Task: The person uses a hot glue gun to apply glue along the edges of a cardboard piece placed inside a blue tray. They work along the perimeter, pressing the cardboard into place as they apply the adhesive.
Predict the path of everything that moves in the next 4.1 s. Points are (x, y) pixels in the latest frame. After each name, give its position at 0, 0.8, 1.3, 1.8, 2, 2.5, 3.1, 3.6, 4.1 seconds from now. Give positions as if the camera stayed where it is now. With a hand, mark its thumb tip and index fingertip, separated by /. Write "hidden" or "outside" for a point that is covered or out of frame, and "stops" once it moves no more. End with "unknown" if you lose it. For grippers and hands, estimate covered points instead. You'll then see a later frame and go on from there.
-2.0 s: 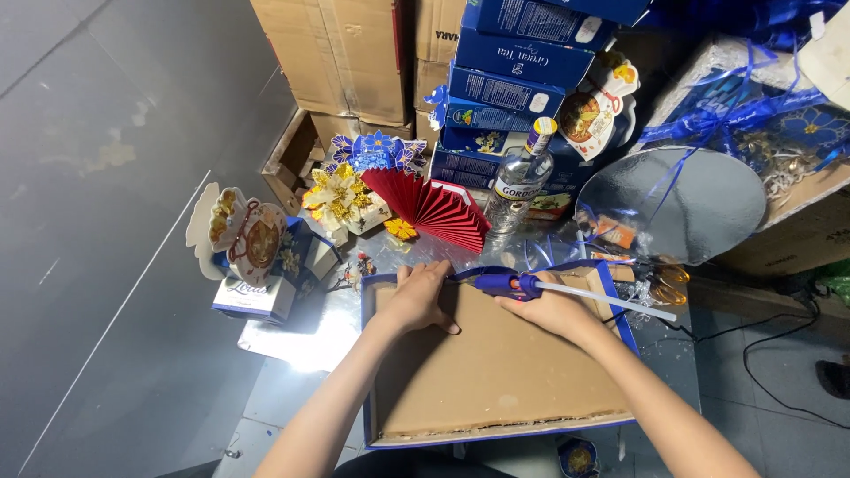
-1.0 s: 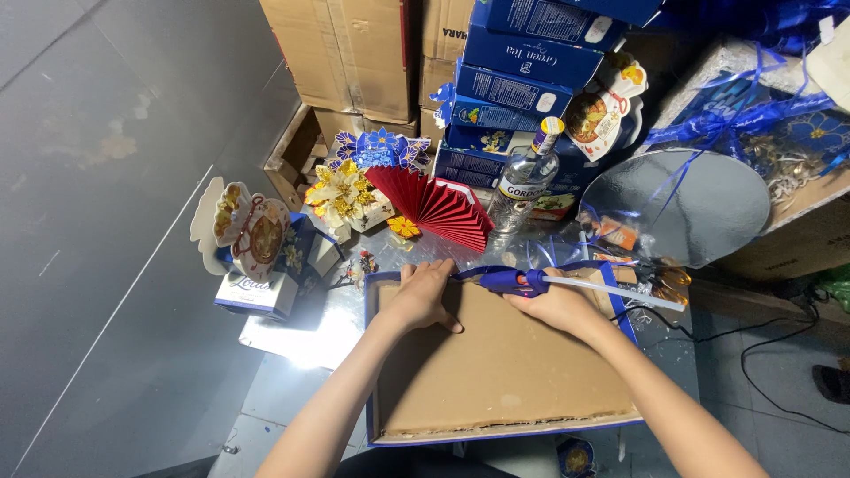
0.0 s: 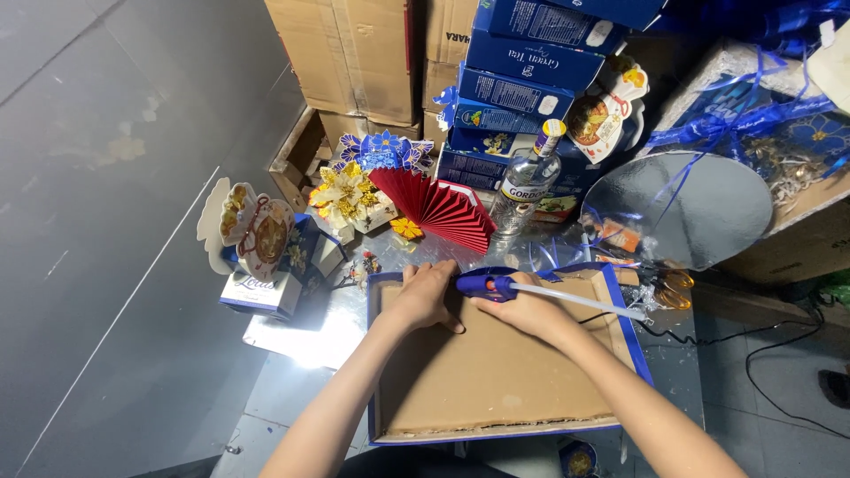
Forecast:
blue hot glue gun: (487, 284) (500, 282) (488, 285) (518, 283) (540, 282) (556, 287) (525, 284) (521, 279) (533, 281)
left hand: (457, 334)/(454, 281) (458, 336)/(455, 281) (457, 336)/(456, 280) (458, 336)/(455, 282) (458, 335)/(455, 280) (467, 337)/(457, 267) (478, 336)/(466, 282) stops
right hand: (464, 306)/(483, 298) (488, 303)/(511, 293) (477, 299)/(486, 301) (510, 298)/(522, 300) (525, 294)/(537, 298) (539, 306)/(560, 319) (517, 294)/(540, 303) (504, 300)/(527, 314) (517, 300)/(542, 314)

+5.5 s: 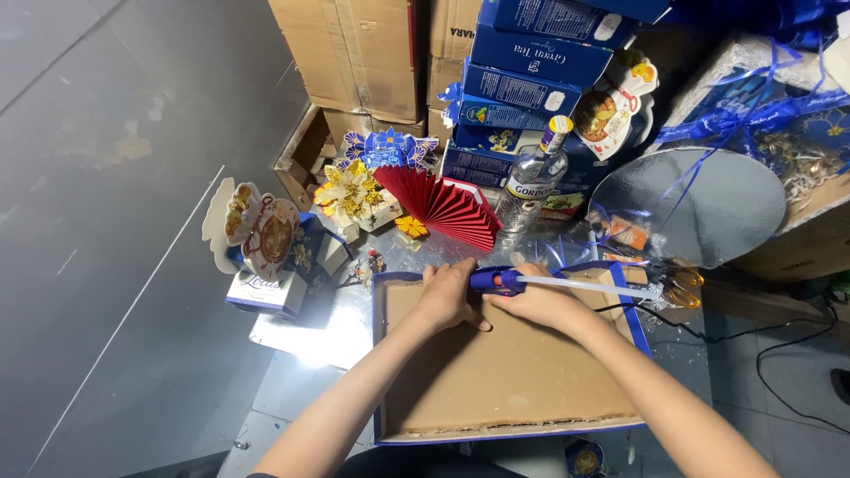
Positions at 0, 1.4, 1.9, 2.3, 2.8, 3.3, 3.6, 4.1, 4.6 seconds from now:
blue hot glue gun: (497, 281) (533, 276) (525, 278) (529, 275) (527, 277) (527, 278) (513, 280) (594, 282) (687, 306)
right hand: (482, 301)/(497, 291) (523, 300)/(537, 296) (510, 288)/(535, 290) (514, 297)/(541, 310) (516, 291)/(537, 295) (514, 300)/(545, 314) (495, 296)/(516, 295) (577, 304)/(593, 321) (646, 308)/(651, 322)

